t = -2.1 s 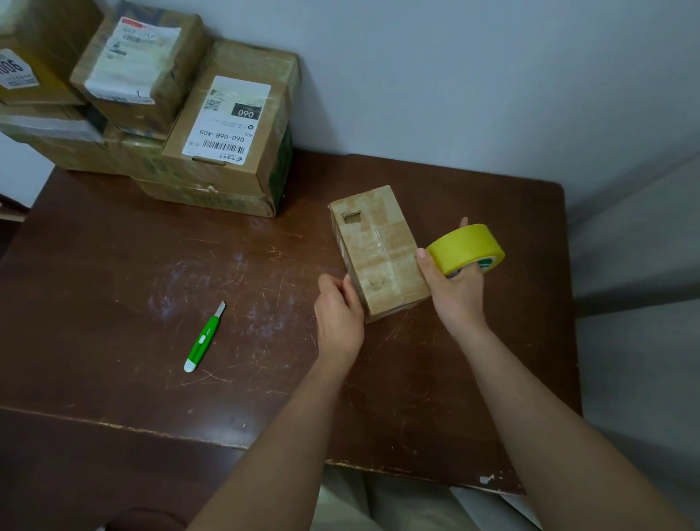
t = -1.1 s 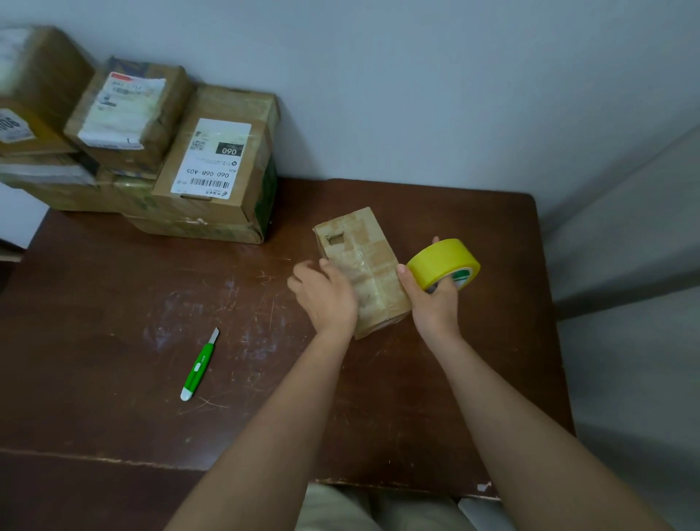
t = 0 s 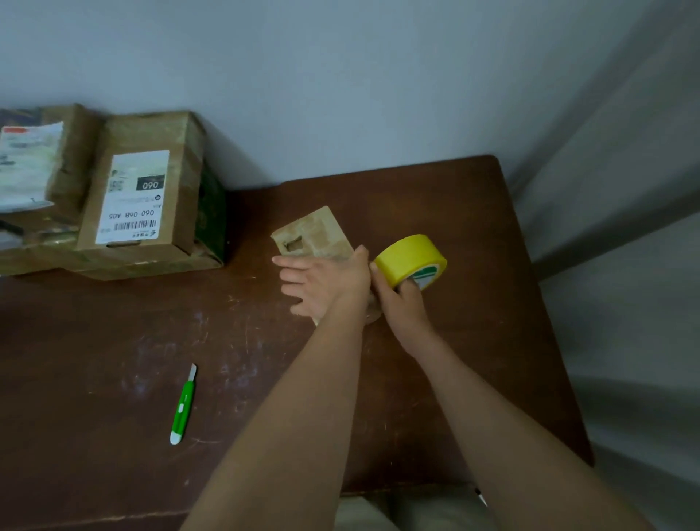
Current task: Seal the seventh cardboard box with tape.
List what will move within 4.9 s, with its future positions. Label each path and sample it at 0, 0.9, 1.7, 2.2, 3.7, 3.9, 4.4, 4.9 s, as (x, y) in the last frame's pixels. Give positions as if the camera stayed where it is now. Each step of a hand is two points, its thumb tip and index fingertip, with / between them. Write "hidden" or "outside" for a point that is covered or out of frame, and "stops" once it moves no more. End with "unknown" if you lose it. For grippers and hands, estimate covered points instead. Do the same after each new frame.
small taped cardboard box: (323, 252) (311, 304) (323, 302) (321, 301) (328, 292) (326, 291) (332, 294) (332, 294)
yellow roll of packing tape: (410, 262) (405, 243) (395, 225) (384, 244) (360, 252) (366, 264) (403, 221) (402, 226)
left hand: (364, 243)/(272, 262) (294, 314)/(224, 306) (291, 261)/(267, 252) (292, 261)/(268, 251) (300, 239)/(270, 232) (301, 254)/(268, 247) stops
right hand: (372, 267)/(371, 282) (360, 256)/(395, 212) (356, 253)/(381, 202) (351, 269)/(371, 220) (325, 268)/(332, 222) (333, 292)/(337, 256) (365, 234)/(365, 227) (368, 251)/(376, 225)

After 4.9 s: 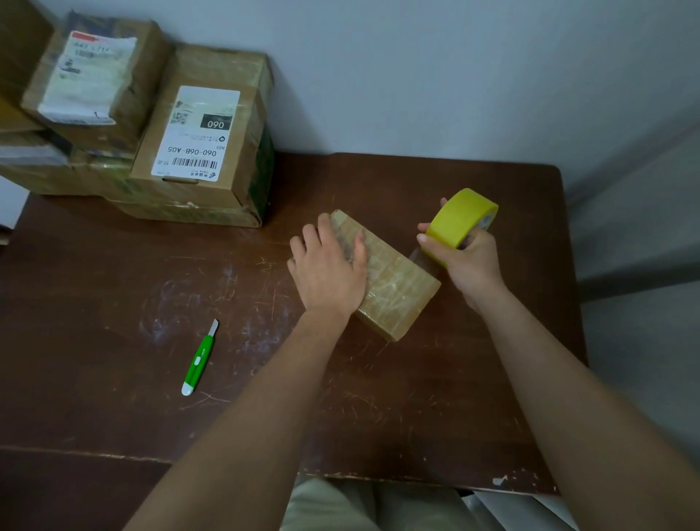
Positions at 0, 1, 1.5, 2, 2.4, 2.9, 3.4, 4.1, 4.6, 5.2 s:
small taped cardboard box: (375, 276) (360, 275) (353, 290) (363, 288) (368, 294) (370, 293) (368, 294) (362, 276) (358, 301) (372, 293)
yellow roll of packing tape: (462, 220) (460, 241) (417, 274) (427, 269) (474, 226) (462, 234) (452, 240) (453, 252) (454, 262) (423, 211)
left hand: (357, 232)/(322, 216) (400, 252)/(382, 251) (328, 273)/(321, 269) (340, 255)/(314, 263) (342, 258)/(315, 263) (340, 257)/(315, 265) (339, 255)/(309, 263) (405, 258)/(355, 221) (391, 265)/(363, 251) (346, 257)/(340, 252)
right hand: (421, 239)/(431, 215) (418, 250)/(423, 255) (385, 280)/(388, 245) (388, 303)/(391, 270) (430, 237)/(441, 220) (423, 242)/(433, 224) (411, 261)/(415, 249) (410, 267)/(413, 257) (432, 254)/(433, 266) (405, 218)/(394, 222)

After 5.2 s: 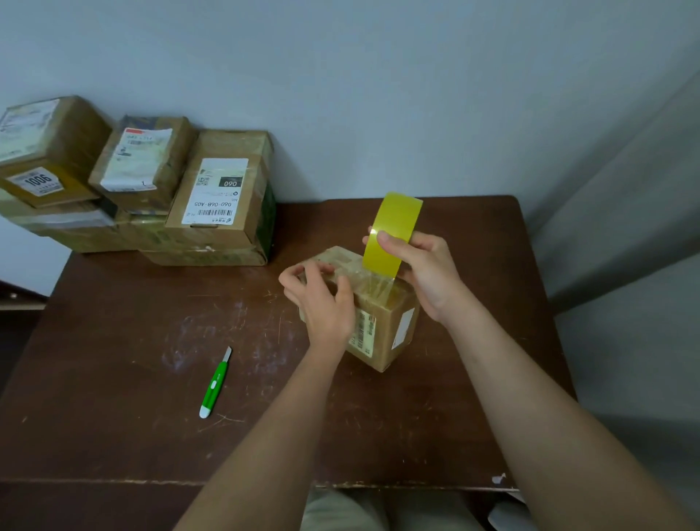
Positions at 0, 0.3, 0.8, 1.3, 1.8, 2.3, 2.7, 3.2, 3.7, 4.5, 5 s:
small taped cardboard box: (363, 309) (365, 314) (374, 321) (385, 340) (367, 351) stops
yellow roll of packing tape: (393, 233) (392, 251) (440, 257) (428, 253) (396, 273) (408, 278) (411, 273) (403, 284) (419, 271) (415, 263) (394, 263)
green utility knife: (215, 384) (215, 384) (215, 384) (215, 384) (215, 384) (215, 384) (221, 372) (263, 333) (374, 280) (444, 244) (448, 251)
left hand: (338, 277)/(332, 273) (342, 285)/(341, 271) (369, 295)/(354, 294) (366, 283)/(350, 303) (360, 340)/(349, 317) (319, 305)/(300, 296) (234, 389)/(210, 385) (269, 348)/(260, 344) (377, 278)/(376, 287) (420, 266)/(418, 269) (395, 272)/(394, 264)
right hand: (377, 238)/(371, 243) (374, 262)/(372, 260) (422, 262)/(419, 255) (411, 256)/(411, 256) (388, 266)/(386, 269) (391, 270)/(413, 261) (407, 273)/(422, 251) (416, 274)/(401, 253) (372, 303)/(373, 276) (440, 253)/(426, 254) (444, 260)/(455, 244)

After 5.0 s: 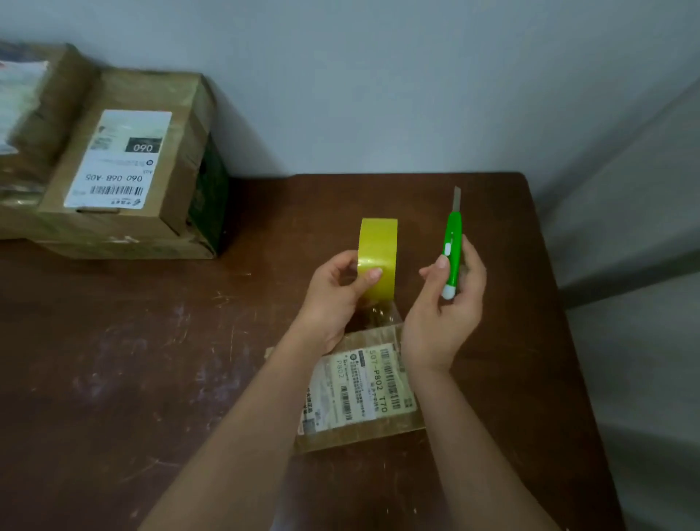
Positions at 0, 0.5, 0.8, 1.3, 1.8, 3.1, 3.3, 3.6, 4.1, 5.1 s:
yellow roll of packing tape: (377, 259) (366, 256) (362, 252) (360, 248) (356, 245) (348, 231) (340, 221) (337, 226) (327, 241) (321, 251)
green utility knife: (452, 247) (445, 274) (458, 280) (441, 288) (449, 289) hidden hidden (409, 290) stops
left hand: (379, 272)/(378, 262) (372, 274)/(362, 263) (372, 278)/(353, 264) (369, 287)/(352, 262) (366, 285)/(348, 261) (325, 273)/(314, 270) (314, 276)/(304, 274) (312, 297)/(298, 296) (286, 287)/(275, 259) (274, 303)/(276, 347)
right hand: (445, 261)/(460, 238) (438, 278)/(454, 264) (453, 290)/(451, 275) (447, 275)/(436, 286) (444, 287)/(444, 282) (328, 243)/(338, 222) (314, 249)/(329, 223) (312, 269)/(326, 240) (312, 283)/(325, 259) (414, 286)/(406, 319)

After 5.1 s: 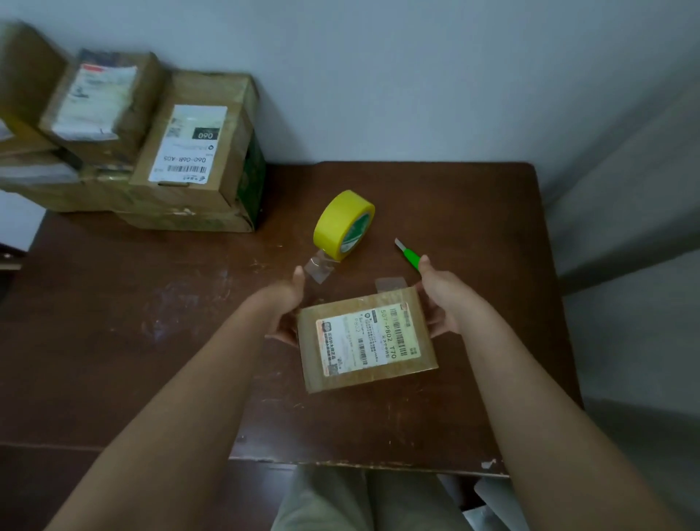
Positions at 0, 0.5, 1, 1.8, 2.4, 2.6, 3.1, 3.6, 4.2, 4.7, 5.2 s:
small taped cardboard box: (365, 339) (320, 345) (304, 372) (309, 363) (317, 360) (325, 360) stops
yellow roll of packing tape: (343, 224) (343, 224) (343, 224) (343, 224) (343, 224) (343, 224) (345, 226) (347, 224) (340, 209) (364, 220) (378, 227)
left hand: (302, 268)/(302, 306) (270, 288)/(277, 306) (268, 312)/(269, 336) (271, 314)/(274, 334) (271, 314)/(274, 334) (271, 316)/(280, 334) (273, 278)/(281, 279) (326, 253)/(319, 237) (315, 242)/(312, 251) (303, 268)/(302, 256) (254, 302)/(266, 309)
right hand: (421, 257)/(414, 288) (402, 277)/(367, 289) (331, 318)/(353, 281) (329, 296)/(349, 313) (368, 273)/(365, 309) (386, 284)/(371, 302) (333, 249)/(351, 233) (310, 211)/(334, 228) (307, 204)/(318, 200) (355, 189)/(352, 205) (334, 250)/(344, 242)

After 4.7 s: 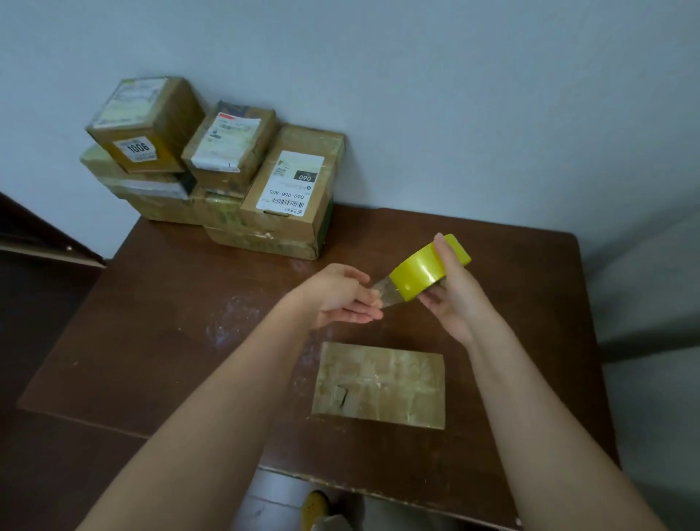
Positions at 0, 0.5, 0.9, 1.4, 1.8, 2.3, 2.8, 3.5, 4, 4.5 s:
small taped cardboard box: (380, 384) (380, 384) (379, 400) (389, 398) (383, 392) stops
yellow roll of packing tape: (430, 267) (448, 280) (425, 313) (464, 307) (435, 313) (443, 314) (441, 305) (451, 316) (447, 324) (446, 326)
left hand: (374, 301)/(373, 290) (331, 324)/(340, 332) (310, 373)/(321, 364) (359, 327)/(338, 316) (356, 350)/(327, 337) (360, 355)/(333, 336) (326, 312)/(321, 320) (327, 376)/(329, 370) (303, 351)/(308, 358) (310, 358)/(316, 360)
right hand: (429, 240)/(422, 252) (411, 290)/(423, 284) (383, 322)/(397, 311) (413, 311)/(431, 300) (386, 320)/(444, 282) (396, 319)/(455, 288) (396, 303)/(456, 271) (405, 307)/(420, 313) (402, 311)/(423, 312) (405, 313)/(420, 320)

